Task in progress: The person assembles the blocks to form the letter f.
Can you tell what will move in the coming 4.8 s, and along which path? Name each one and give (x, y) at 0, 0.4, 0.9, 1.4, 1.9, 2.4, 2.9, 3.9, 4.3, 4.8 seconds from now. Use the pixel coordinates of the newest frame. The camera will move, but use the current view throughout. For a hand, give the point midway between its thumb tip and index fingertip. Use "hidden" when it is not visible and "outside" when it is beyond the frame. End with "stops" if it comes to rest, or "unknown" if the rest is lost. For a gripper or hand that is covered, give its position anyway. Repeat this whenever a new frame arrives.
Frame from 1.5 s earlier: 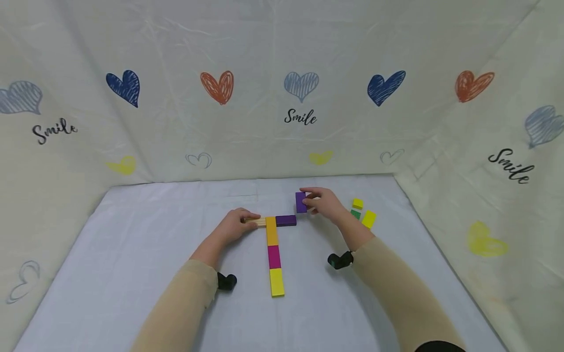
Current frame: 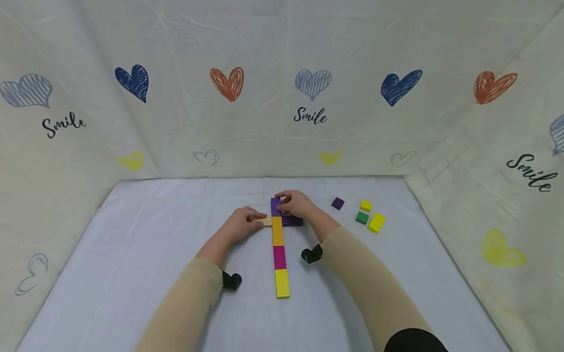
yellow rectangular block: (377, 223) (377, 223) (377, 223) (377, 223) (377, 223) (377, 223) (377, 223) (360, 203) (322, 189) (287, 183)
right hand: (283, 203) (283, 205) (287, 200) (304, 199) (359, 207) (388, 216) (386, 221) (372, 195) (334, 182) (297, 176)

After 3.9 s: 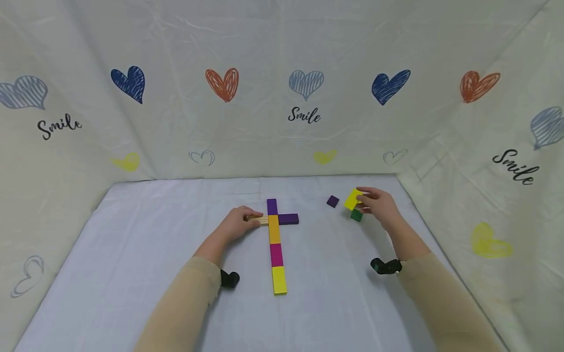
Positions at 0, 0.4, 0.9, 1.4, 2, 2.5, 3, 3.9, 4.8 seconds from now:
yellow rectangular block: (353, 199) (316, 187) (283, 182) (275, 186) stops
right hand: (365, 192) (328, 181) (292, 175) (285, 180) (284, 185) (282, 188) (285, 185) (319, 189) (341, 200)

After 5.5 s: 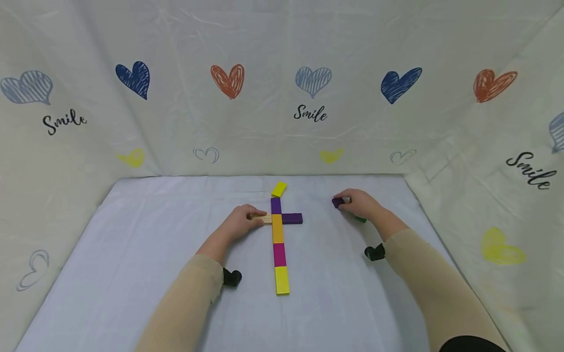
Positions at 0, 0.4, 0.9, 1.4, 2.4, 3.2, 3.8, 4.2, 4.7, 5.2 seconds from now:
small purple square block: (337, 201) (335, 200) (323, 191) (300, 182) (290, 182) stops
right hand: (345, 203) (344, 200) (331, 193) (308, 183) (299, 182) (301, 178) (325, 187) (358, 200) (371, 215) (369, 216)

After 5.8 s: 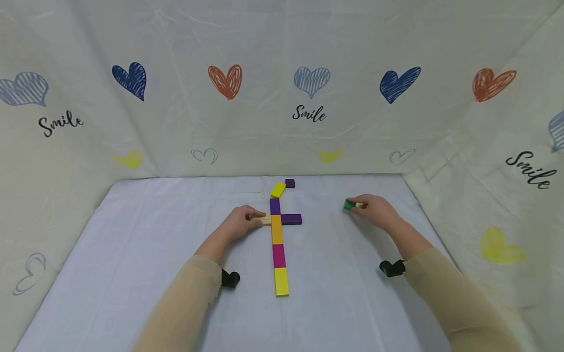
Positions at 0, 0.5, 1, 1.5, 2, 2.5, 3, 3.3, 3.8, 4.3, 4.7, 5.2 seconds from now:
small green square block: (350, 204) (330, 192) (308, 183) (302, 186) stops
right hand: (358, 206) (338, 193) (317, 183) (311, 186) (308, 186) (309, 184) (318, 183) (336, 186) (376, 195) (377, 200) stops

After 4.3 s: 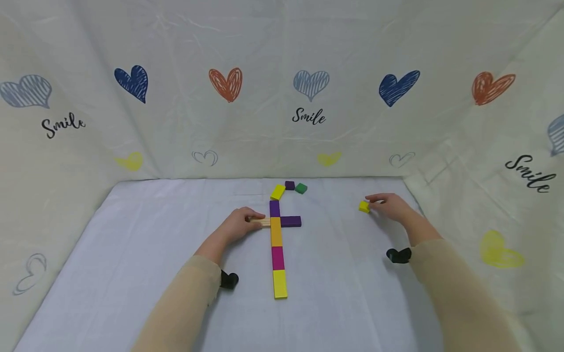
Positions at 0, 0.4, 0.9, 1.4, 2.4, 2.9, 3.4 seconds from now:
small yellow square block: (364, 206) (364, 206) (367, 207) (361, 207) (310, 196) stops
right hand: (376, 202) (374, 205) (375, 205) (371, 202) (320, 193) (316, 196) (316, 196)

